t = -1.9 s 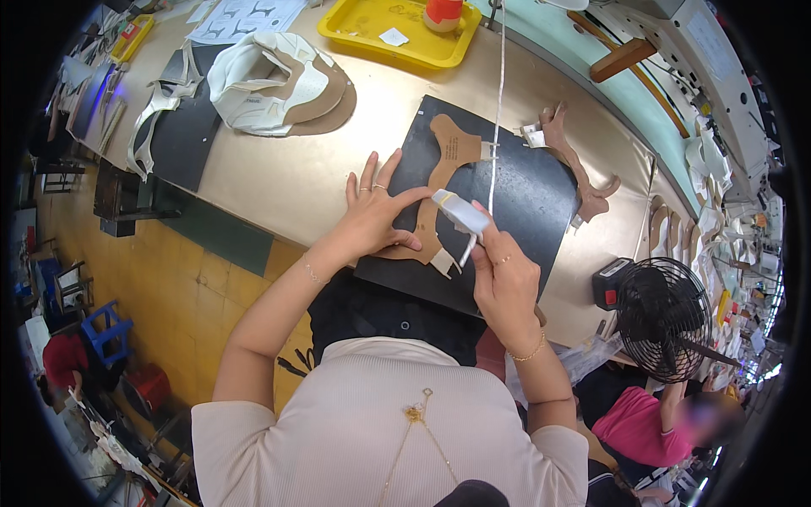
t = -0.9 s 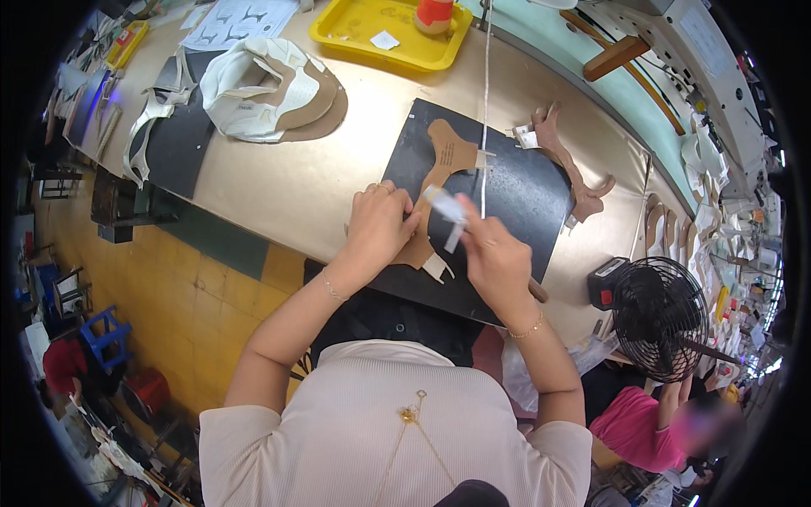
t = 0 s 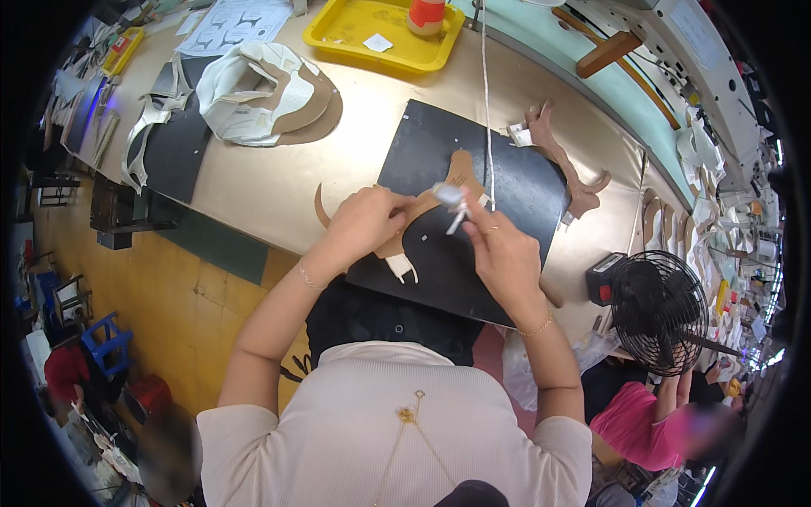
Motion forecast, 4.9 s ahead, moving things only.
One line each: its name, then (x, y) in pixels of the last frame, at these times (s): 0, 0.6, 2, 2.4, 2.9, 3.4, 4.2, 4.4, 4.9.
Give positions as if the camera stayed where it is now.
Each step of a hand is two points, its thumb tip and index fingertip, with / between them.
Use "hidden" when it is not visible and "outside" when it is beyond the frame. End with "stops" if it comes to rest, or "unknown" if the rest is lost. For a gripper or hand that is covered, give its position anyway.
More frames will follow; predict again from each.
wooden-handled hammer: (468, 213) (466, 209) (473, 223) (478, 222) (495, 224) (507, 214) (479, 217) (459, 226) (462, 205)
brown and cream leather shoe upper: (423, 203) (416, 204) (409, 210) (401, 214) (412, 187) (423, 195) (419, 204) stops
left hand: (400, 215)/(410, 198) (389, 206)/(402, 197) (381, 203)/(386, 200) (376, 201)/(383, 200) (388, 184)/(390, 185) (399, 207)/(415, 180) (403, 219)/(416, 188) stops
right hand: (464, 228)/(463, 189) (462, 221)/(463, 184) (471, 230)/(470, 196) (477, 227)/(474, 195) (489, 228)/(496, 192) (493, 229)/(499, 191) (466, 232)/(466, 196) (454, 233)/(448, 197) (455, 224)/(449, 187)

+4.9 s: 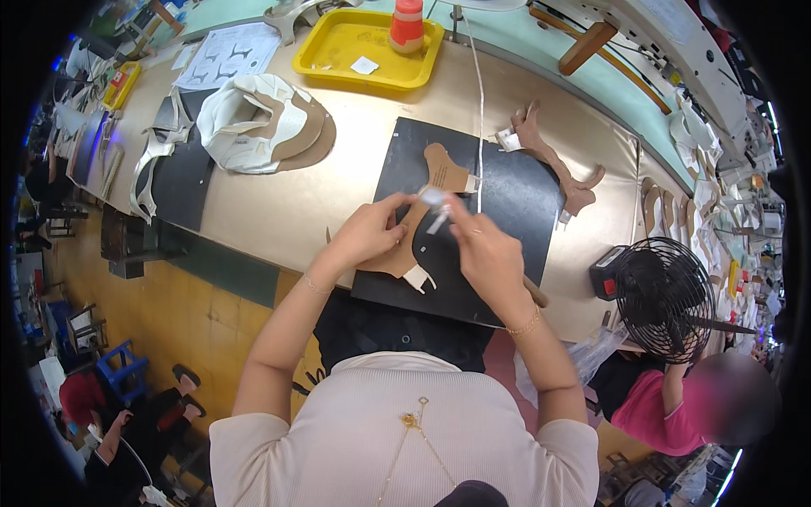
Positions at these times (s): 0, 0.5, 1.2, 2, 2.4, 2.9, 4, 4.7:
wooden-handled hammer: (451, 213) (457, 202) (530, 236) stops
brown and cream leather shoe upper: (414, 214) (414, 209) (434, 223) (474, 243) (445, 242) (454, 244) (452, 247) (459, 244)
left hand: (402, 230)/(411, 201) (400, 227)/(407, 199) (383, 240)/(421, 234) (443, 267)/(444, 268) (439, 252)/(440, 247) (446, 263)/(443, 253) (448, 254)/(447, 247) (454, 253)/(450, 246)
right hand: (452, 233)/(442, 198) (450, 221)/(444, 188) (466, 249)/(464, 222) (471, 255)/(449, 243) (453, 263)/(456, 247) (461, 257)/(461, 247) (470, 252)/(467, 256) (465, 254)/(473, 254)

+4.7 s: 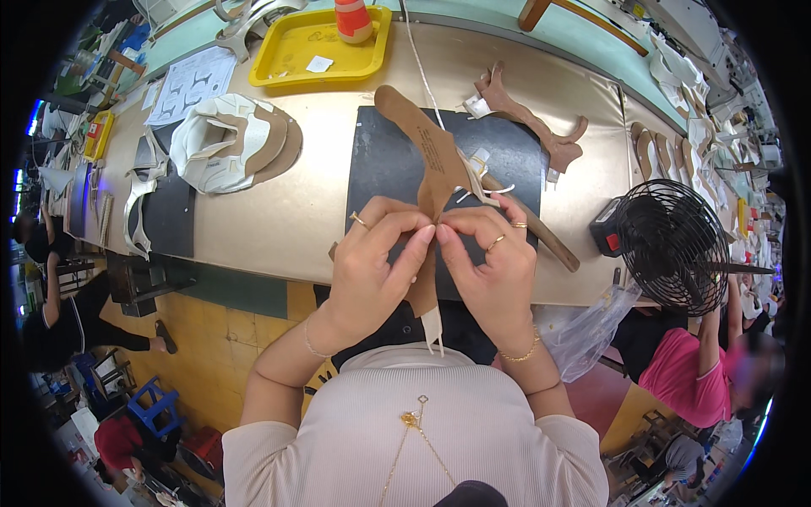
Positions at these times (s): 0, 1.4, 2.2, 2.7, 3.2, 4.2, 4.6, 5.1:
wooden-handled hammer: (511, 203) (511, 203) (511, 203) (511, 203) (511, 203) (450, 226) (429, 224) (421, 227)
brown and cream leather shoe upper: (431, 222) (430, 217) (414, 231) (391, 263) (392, 253) (396, 219) stops
left hand: (427, 232)/(422, 226) (424, 229)/(420, 221) (408, 232)/(412, 219) (407, 270)/(407, 250) (407, 267)/(412, 248) (391, 208)/(382, 206) stops
right hand: (439, 231)/(447, 230) (437, 219)/(439, 222) (418, 255)/(433, 238) (409, 278)/(426, 265) (419, 272)/(432, 264) (450, 237)/(442, 208) (436, 233)/(424, 199) (432, 235)/(420, 203)

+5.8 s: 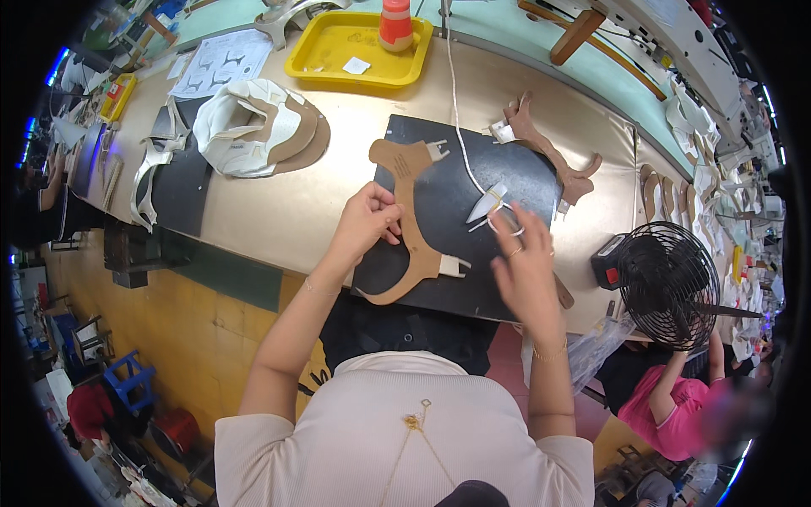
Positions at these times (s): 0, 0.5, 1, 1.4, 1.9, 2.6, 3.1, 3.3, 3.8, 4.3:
wooden-handled hammer: (511, 227) (511, 227) (512, 229) (482, 238) (463, 230) (447, 258) (442, 255) (463, 254) (449, 266) (452, 281)
brown and cream leather shoe upper: (407, 218) (432, 231) (420, 216) (413, 242) stops
left hand: (401, 207)/(391, 203) (406, 229)/(415, 204) (416, 245)/(420, 220) (401, 260)/(415, 252) (404, 263)/(415, 251) (400, 275)/(415, 262) (398, 279)/(413, 270) stops
right hand: (494, 264)/(492, 218) (481, 253)/(467, 240) (499, 231)/(514, 205) (473, 249)/(473, 216) (459, 251)/(455, 211) (446, 261)/(435, 226) (446, 263)/(434, 231) (453, 270)/(449, 229) (460, 281)/(442, 244) (455, 289)/(442, 256)

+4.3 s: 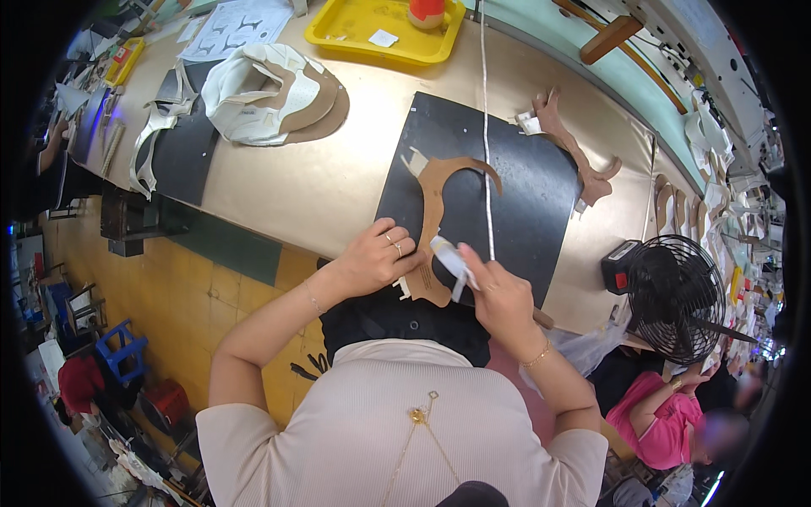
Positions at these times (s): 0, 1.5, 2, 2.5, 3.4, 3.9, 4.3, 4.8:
wooden-handled hammer: (469, 271) (471, 235) (481, 204) (556, 206) (561, 223) (558, 223) (564, 234) (564, 234)
brown and cream leather shoe upper: (431, 228) (430, 231) (433, 224) (399, 188) outside hidden hidden hidden
brown and cream leather shoe upper: (575, 150) (575, 150) (575, 150) (575, 150) (575, 150) (575, 150) (568, 143) (539, 173)
left hand: (408, 264)/(422, 254) (398, 263)/(418, 252) (396, 263)/(424, 251) (356, 189)/(368, 165) outside (439, 95)/(448, 98) (473, 191)/(480, 185) (515, 185)/(519, 160)
right hand: (468, 279)/(459, 244) (465, 247)/(453, 208) (466, 219)/(460, 182) (549, 213)/(562, 193) (513, 230)/(517, 212) (552, 218)/(557, 229) (559, 150)/(572, 143) (529, 195)/(545, 175)

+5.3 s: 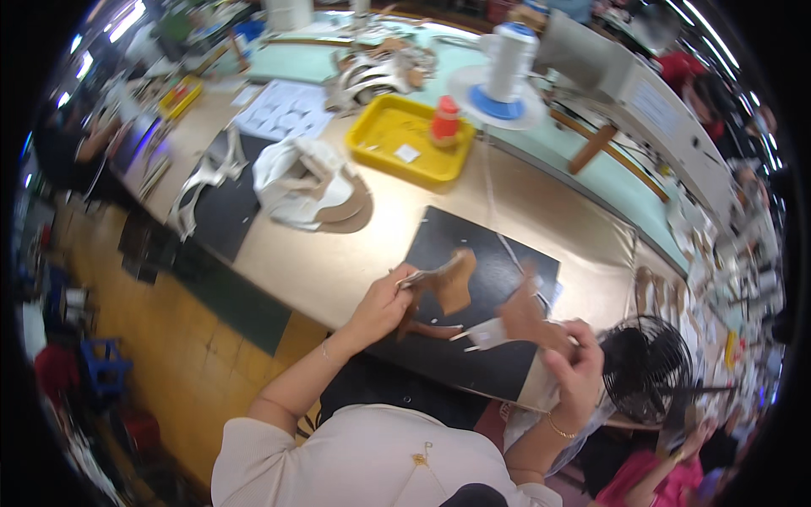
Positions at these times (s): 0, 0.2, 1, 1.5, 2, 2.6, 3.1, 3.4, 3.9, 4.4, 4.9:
brown and cream leather shoe upper: (545, 332) (594, 316) (449, 303) (450, 313) (451, 313) (455, 311) (452, 315) (455, 313) (457, 304) (457, 304) (446, 293)
brown and cream leather shoe upper: (421, 289) (335, 282) (326, 202) stops
left hand: (405, 290)/(417, 284) (332, 260)/(346, 247) (428, 304)/(439, 278) (438, 311)/(447, 286) (438, 311)/(446, 296) (450, 321)/(448, 321) (445, 312)/(447, 302) (448, 321)/(452, 309) (447, 315)/(452, 297) (449, 317)/(459, 298) (439, 286)/(433, 260)
right hand: (540, 357)/(559, 325) (572, 341)/(587, 314) (440, 321)/(465, 297) (443, 333)/(461, 311) (463, 312)/(461, 313) (461, 302)/(466, 300) (453, 316)/(455, 314) (466, 304)/(465, 311) (463, 298)/(466, 303) (464, 298)/(469, 302) (455, 315)/(460, 310)

